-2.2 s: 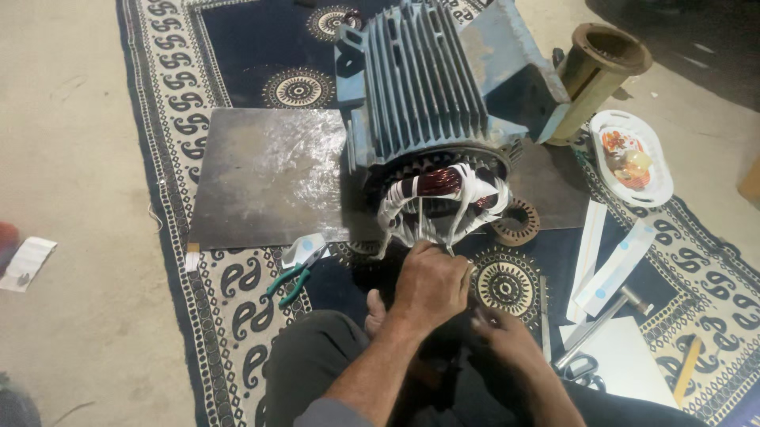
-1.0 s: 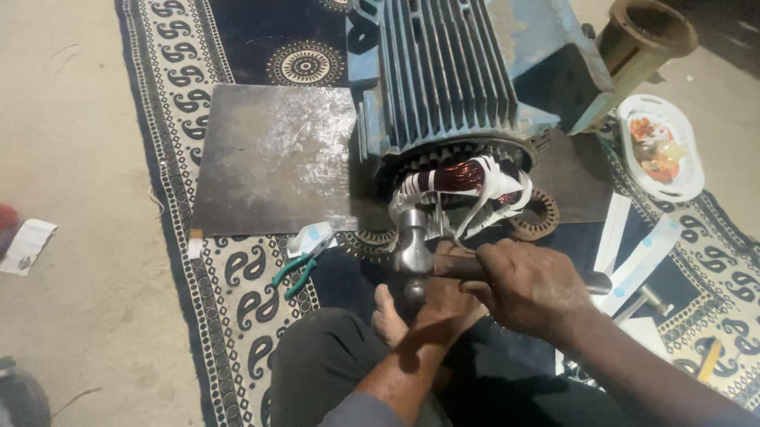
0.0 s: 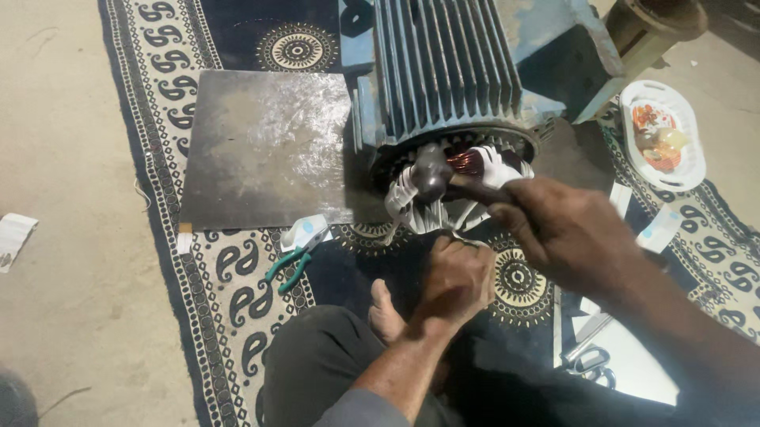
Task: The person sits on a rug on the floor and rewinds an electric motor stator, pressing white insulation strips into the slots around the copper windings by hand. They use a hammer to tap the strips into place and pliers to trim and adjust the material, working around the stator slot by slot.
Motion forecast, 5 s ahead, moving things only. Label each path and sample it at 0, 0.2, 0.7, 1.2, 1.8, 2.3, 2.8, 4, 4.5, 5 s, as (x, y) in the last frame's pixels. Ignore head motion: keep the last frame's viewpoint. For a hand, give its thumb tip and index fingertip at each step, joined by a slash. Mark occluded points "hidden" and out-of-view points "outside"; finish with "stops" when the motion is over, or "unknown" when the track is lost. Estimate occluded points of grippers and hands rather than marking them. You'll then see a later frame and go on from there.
ball-peen hammer: (511, 199) (527, 172) (533, 192) (521, 247) (511, 287) stops
long white binding strip: (461, 232) (459, 216) (457, 214) (459, 228) (447, 222) (459, 210) (464, 197) (511, 225) hidden hidden
left hand: (489, 260)/(483, 265) (486, 256)/(480, 263) (504, 254)/(497, 272) (508, 250)/(496, 259) (507, 250)/(494, 269) (491, 229)/(484, 245) (467, 232)/(449, 236) (524, 267)/(511, 276) unknown
right hand: (492, 215)/(504, 208) (511, 180)/(502, 153) (542, 218)/(534, 181) (479, 273)/(492, 263) (492, 198)/(504, 147) (482, 181)/(497, 139) (717, 335)/(727, 293) (543, 354)/(579, 344) (608, 265)/(638, 236) (498, 219)/(515, 175)

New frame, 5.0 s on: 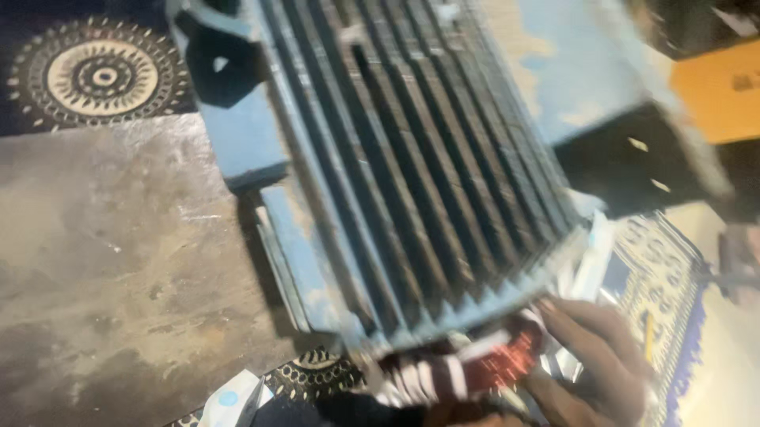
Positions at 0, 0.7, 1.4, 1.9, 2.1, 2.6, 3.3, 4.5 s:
long white binding strip: hidden outside outside (424, 395) (424, 397) (404, 395) (378, 392) (390, 373)
right hand: (516, 361)/(541, 315) (469, 393)/(526, 313) (466, 394)/(529, 326) (449, 360)/(499, 295) (394, 384)/(465, 263) (346, 345)/(416, 229) (416, 318)/(408, 297) (415, 295)/(405, 295)

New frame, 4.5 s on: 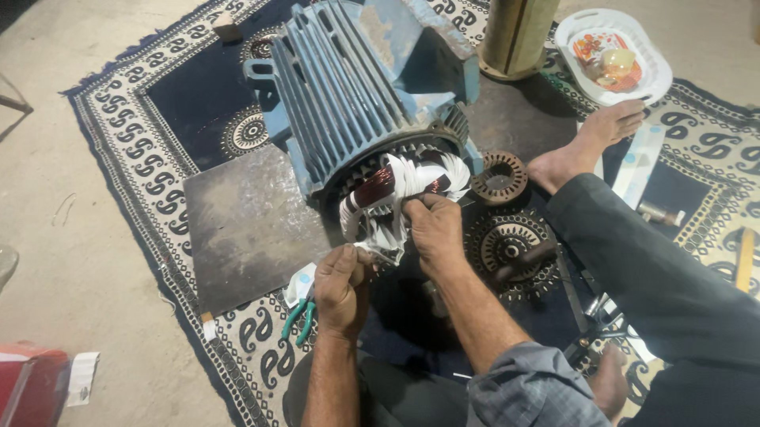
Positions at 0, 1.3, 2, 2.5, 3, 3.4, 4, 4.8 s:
long white binding strip: (380, 247) (368, 250) (372, 247) (374, 246) (372, 246) (371, 242) (389, 231) (385, 239)
left hand: (348, 248)/(365, 260) (329, 250)/(344, 261) (330, 250)/(345, 262) (331, 248)/(345, 272) (335, 244)/(351, 267) (339, 244)/(358, 256) stops
right hand: (406, 206)/(402, 209) (388, 226)/(402, 194) (395, 216)/(397, 196) (406, 198)/(409, 182) (409, 190)/(421, 166) (401, 188)/(432, 152) (422, 176)/(425, 152) (400, 218)/(404, 177)

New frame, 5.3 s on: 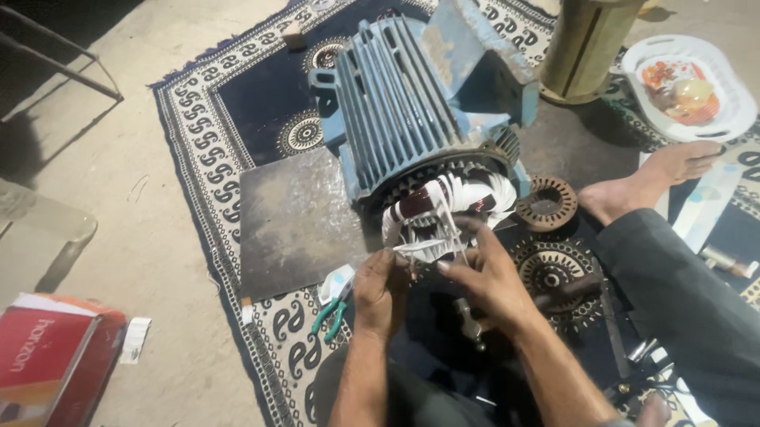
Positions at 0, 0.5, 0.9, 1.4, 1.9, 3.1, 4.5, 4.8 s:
long white binding strip: (433, 244) (453, 251) (470, 263) (462, 276) (477, 281) (477, 298) (473, 251) (469, 254)
left hand: (386, 253)/(405, 265) (410, 256)/(426, 266) (441, 232)/(456, 238) (413, 223)/(436, 162) (428, 223)/(426, 160) (427, 220)/(414, 184) (500, 267)/(507, 240) (511, 277)/(507, 262)
right hand: (446, 269)/(460, 222) (478, 283)/(455, 273) (486, 305)/(478, 311) (472, 336)/(469, 339) (514, 383)/(491, 376) (524, 405)/(500, 407) (426, 218)/(398, 164) (427, 217)/(414, 162)

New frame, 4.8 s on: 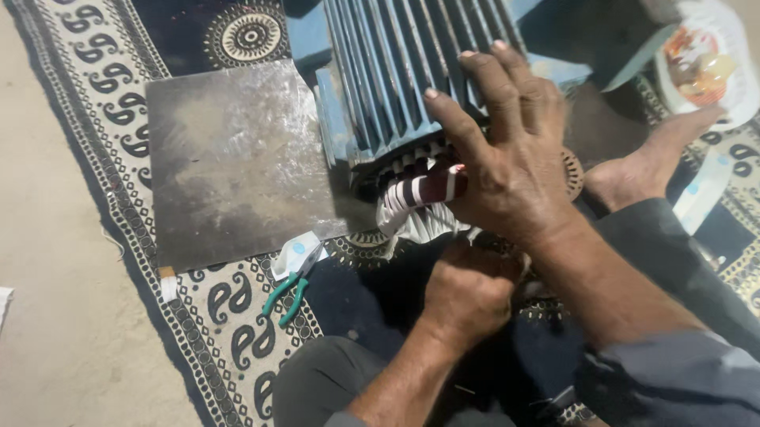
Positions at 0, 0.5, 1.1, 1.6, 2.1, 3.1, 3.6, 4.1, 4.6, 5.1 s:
ball-peen hammer: (523, 285) (535, 285) (549, 285) (587, 297) (528, 262) (578, 236) (587, 186) (550, 248) (579, 166) (541, 219)
long white binding strip: (477, 237) (477, 235) (480, 209) (466, 219) (479, 218) (479, 217) (479, 216) (479, 213) (478, 211) (461, 209)
left hand: (530, 272)/(524, 253) (495, 269)/(512, 258) (477, 253)/(488, 239) (486, 254)/(490, 235) (483, 257)/(494, 238) (485, 248)/(496, 234) (478, 249)/(490, 230) (476, 246)/(484, 229) (469, 248)/(477, 233) (464, 244)/(469, 237)
right hand: (430, 184)/(437, 110) (463, 200)/(478, 114) (503, 302)/(497, 282) (567, 307)/(583, 275) (524, 289)/(524, 248) (548, 254)/(537, 217) (548, 218)/(536, 149) (530, 261)/(492, 199) (553, 198)/(525, 138) (537, 213)/(527, 197)

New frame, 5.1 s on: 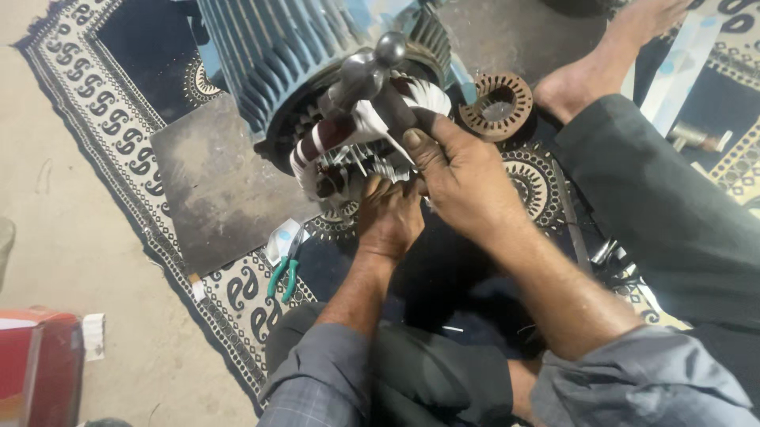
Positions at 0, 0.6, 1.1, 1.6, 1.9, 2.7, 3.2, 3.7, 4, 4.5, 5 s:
ball-peen hammer: (416, 142) (418, 67) (335, 71) (427, 157) (434, 187) (508, 306) stops
long white binding strip: (404, 160) (416, 166) (416, 166) (420, 159) (419, 165) (414, 189) (390, 230) (407, 230) (401, 261) (461, 242) (362, 255)
left hand: (416, 192)/(420, 184) (415, 187)/(420, 176) (416, 189)/(424, 177) (425, 192)/(429, 182) (426, 208)/(433, 189) (420, 229)/(429, 217) (291, 257)/(309, 242) (398, 152)/(304, 47) (397, 160)/(304, 65) (350, 146)/(338, 107) (326, 187)/(342, 164)
right hand: (416, 138)/(423, 128) (393, 81)/(385, 23) (361, 94)/(343, 35) (428, 169)/(415, 112) (432, 193)/(427, 143) (445, 272)/(454, 265) (359, 243)/(354, 227) (359, 209)/(359, 234) (355, 229)/(365, 250) (402, 236)/(393, 239) (365, 303)/(348, 285)

